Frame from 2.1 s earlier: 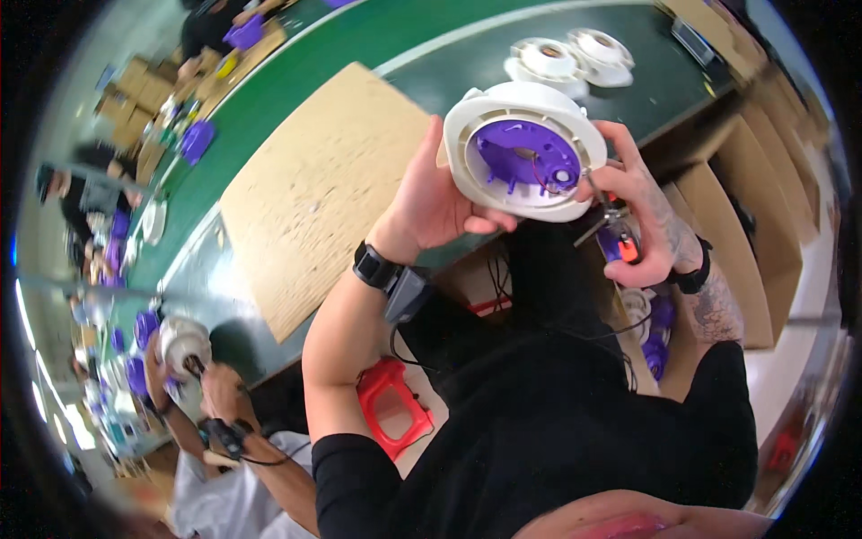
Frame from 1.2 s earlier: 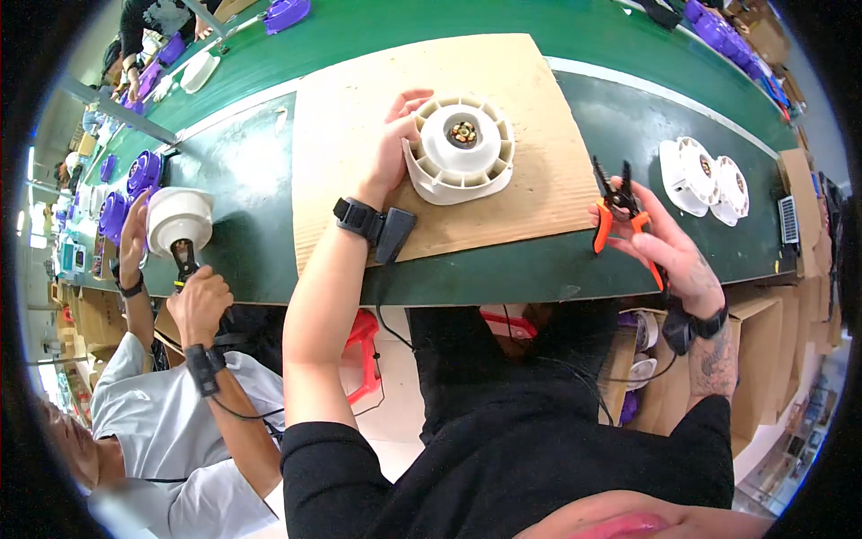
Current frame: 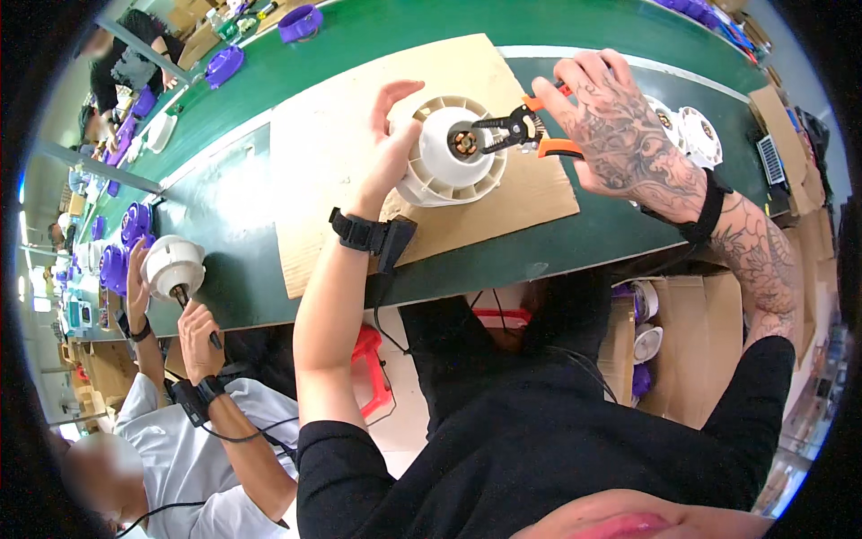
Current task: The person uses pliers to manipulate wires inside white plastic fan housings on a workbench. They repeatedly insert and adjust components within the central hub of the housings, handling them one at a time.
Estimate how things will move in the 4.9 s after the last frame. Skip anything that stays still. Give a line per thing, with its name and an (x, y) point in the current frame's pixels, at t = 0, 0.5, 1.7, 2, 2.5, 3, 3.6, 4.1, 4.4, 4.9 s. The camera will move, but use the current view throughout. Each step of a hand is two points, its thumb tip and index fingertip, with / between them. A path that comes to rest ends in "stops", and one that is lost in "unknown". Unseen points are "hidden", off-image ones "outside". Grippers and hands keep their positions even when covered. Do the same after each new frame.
orange-handled wire stripper pliers: (527, 127) (505, 131) (511, 131) (516, 136) (564, 128) (512, 75) (531, 98) (529, 98) (528, 94) (507, 122)
left hand: (413, 129)/(418, 86) (416, 128)/(410, 94) (420, 119)/(408, 91) (421, 121)/(411, 90) (406, 115)/(396, 83) (414, 117)/(417, 101) (410, 122)/(420, 112) (408, 123)/(418, 113) (402, 129)/(414, 112) (411, 150)/(410, 104)
right hand: (590, 142)/(547, 88) (572, 149)/(525, 92) (571, 151)/(532, 101) (572, 159)/(538, 102) (583, 183)/(572, 140) (533, 100)/(496, 108) (559, 111)/(514, 111) (556, 110)/(510, 110) (549, 115)/(506, 112) (528, 168)/(504, 101)

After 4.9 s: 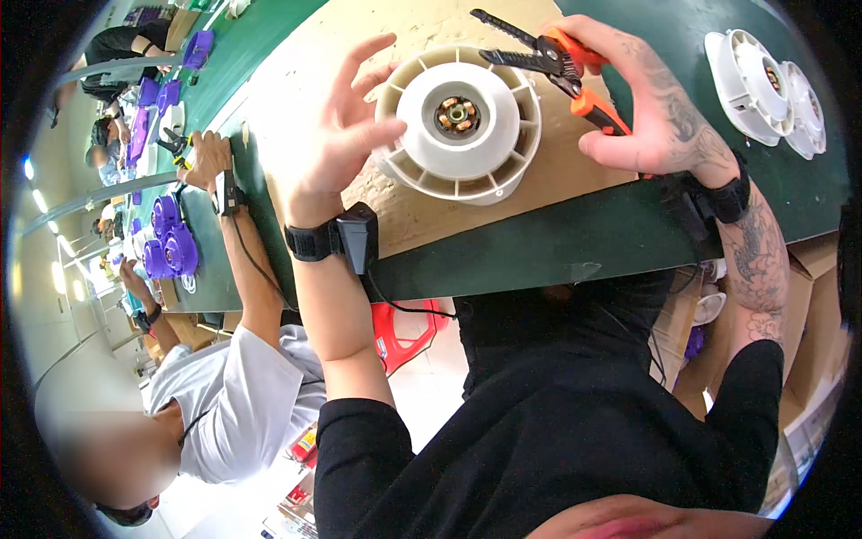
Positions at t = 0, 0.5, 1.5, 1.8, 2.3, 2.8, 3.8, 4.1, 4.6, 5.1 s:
white plastic fan housing with purple interior: (457, 125) (466, 82) (582, 187) (558, 90) (509, 58) (452, 56) (440, 55) (434, 50) stops
orange-handled wire stripper pliers: (559, 61) (582, 50) outside outside outside (600, 8) (543, 21) (521, 8) (524, 13) (517, 17)
left hand: (406, 128)/(401, 42) (398, 62)/(374, 33) (543, 240)/(557, 108) (513, 140)/(458, 38) (501, 136)/(447, 13) (406, 64)/(374, 22) (394, 59)/(392, 16) (408, 67)/(373, 22) stops
right hand: (593, 137)/(550, 24) (604, 123)/(544, 33) (640, 46)/(577, 2) (650, 37)/(607, 16) (657, 53)/(578, 2) (643, 104)/(565, 32) (603, 53)/outside (607, 33)/outside (612, 45)/outside (600, 47)/outside

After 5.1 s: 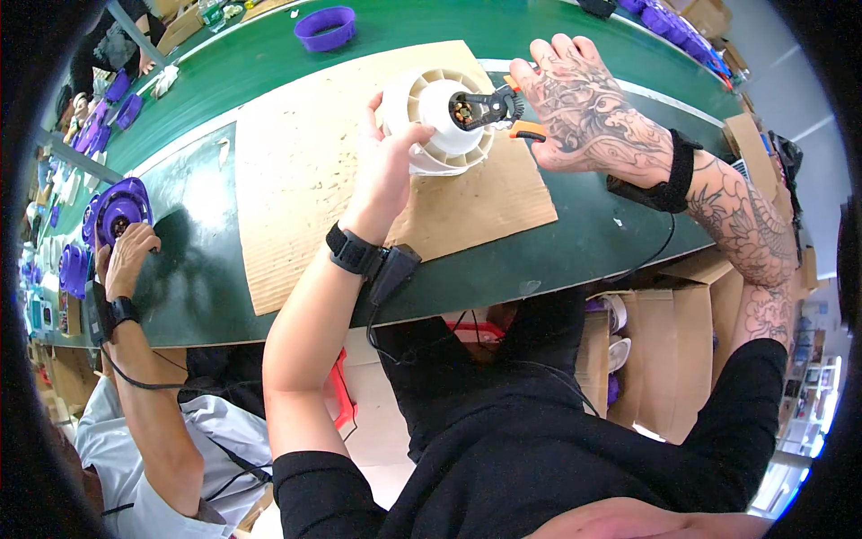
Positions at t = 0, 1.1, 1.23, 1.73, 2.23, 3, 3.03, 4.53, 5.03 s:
left hand: (426, 128)/(388, 91) (448, 122)/(392, 90) (449, 122)/(392, 88) (441, 113)/(392, 83) (445, 117)/(389, 85) (438, 108)/(388, 80) (438, 108)/(388, 81) (426, 98)/(411, 83) (433, 101)/(407, 79)
right hand: (547, 128)/(533, 77) (550, 132)/(534, 82) (552, 135)/(537, 91) (547, 144)/(539, 93) (550, 137)/(541, 92) (540, 144)/(543, 96) (539, 145)/(543, 98) (541, 154)/(549, 107) (544, 147)/(554, 106)

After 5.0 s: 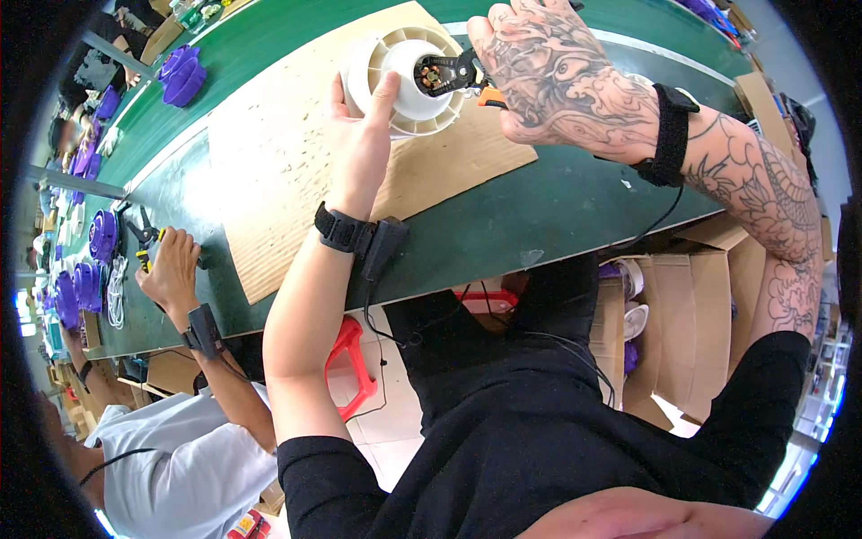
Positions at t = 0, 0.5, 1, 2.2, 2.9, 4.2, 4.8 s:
white plastic fan housing with purple interior: (407, 81) (403, 81) (414, 84) (370, 39) (381, 66) (360, 42) (413, 114)
orange-handled wire stripper pliers: (471, 70) (478, 72) (496, 88) (454, 86) (455, 114) (452, 114) (512, 99)
left hand: (392, 75)/(367, 56) (400, 73)/(368, 54) (426, 80)/(380, 54) (395, 67)/(315, 35) (394, 66)/(331, 39) (348, 62)/(308, 55) (362, 68)/(372, 76)
right hand: (520, 111)/(527, 64) (529, 114)/(534, 78) (534, 122)/(533, 85) (473, 131)/(489, 96) (469, 155)/(481, 151) (464, 152)/(448, 174) (541, 126)/(564, 87)

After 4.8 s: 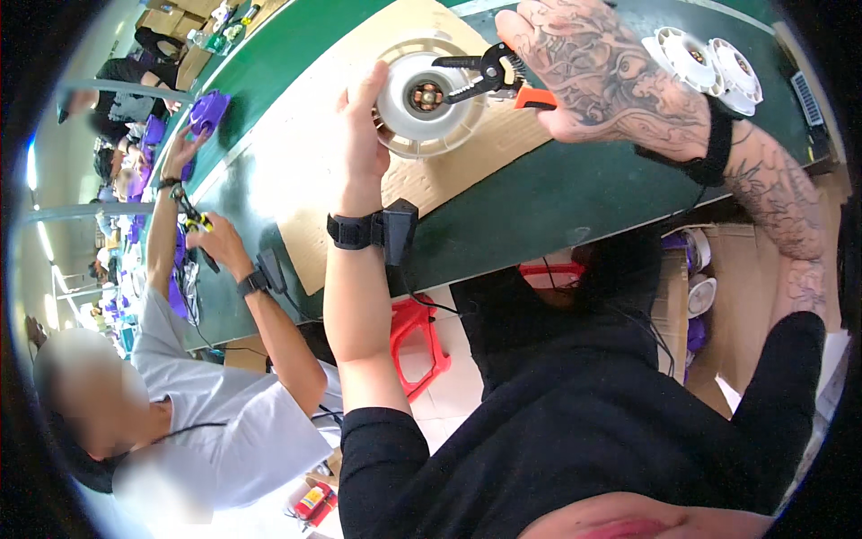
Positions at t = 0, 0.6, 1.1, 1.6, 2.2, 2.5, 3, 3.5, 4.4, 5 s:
white plastic fan housing with purple interior: (430, 97) (449, 113) (429, 110) (411, 103) (387, 96) (384, 98) (369, 92) (430, 102) (409, 100) (486, 106)
orange-handled wire stripper pliers: (500, 70) (489, 96) (471, 97) (462, 94) (459, 85) (465, 83) (473, 91) (467, 91) (538, 128) (586, 96)
left hand: (370, 66)/(385, 69) (409, 75)/(413, 75) (385, 72)/(392, 76) (378, 68)/(376, 73) (356, 69)/(346, 71) (375, 69)/(346, 73) (305, 82)/(318, 81) (389, 68)/(389, 72) (351, 74)/(367, 73) (433, 73)/(452, 76)
right hand: (535, 92)/(550, 48) (497, 123)/(514, 97) (503, 114)/(521, 92) (500, 100)/(519, 84) (498, 142)/(513, 101) (494, 133)/(520, 97) (521, 117)/(488, 51) (525, 128)/(486, 53) (567, 166)/(565, 154) (629, 129)/(601, 81)

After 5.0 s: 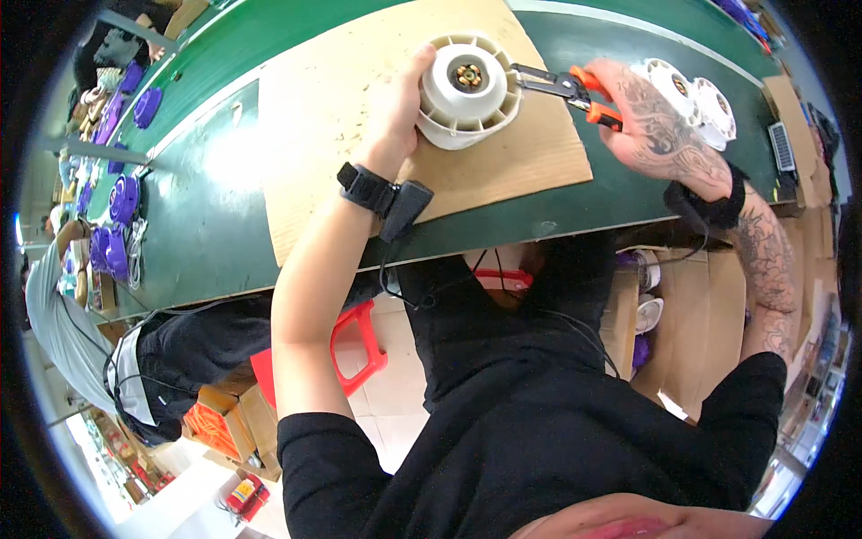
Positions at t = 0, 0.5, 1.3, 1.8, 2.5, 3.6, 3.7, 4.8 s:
white plastic fan housing with purple interior: (469, 90) (471, 80) (449, 83) (452, 74) (399, 50) (381, 27) (381, 26) (435, 83)
orange-handled wire stripper pliers: (571, 89) (531, 56) (487, 62) (499, 60) (490, 72) (454, 93) (455, 92) (500, 63)
left hand: (427, 49)/(441, 58) (425, 37)/(429, 45) (413, 44)/(402, 52) (425, 37)/(409, 46) (411, 29)/(370, 31) (378, 31)/(327, 25) (378, 32)/(328, 25) (413, 35)/(414, 46)
right hand: (607, 124)/(587, 78) (590, 75)/(565, 20) (564, 87)/(521, 17) (574, 87)/(554, 34) (526, 120)/(541, 108) (505, 127)/(457, 149) (497, 125)/(459, 147) (558, 95)/(536, 34)

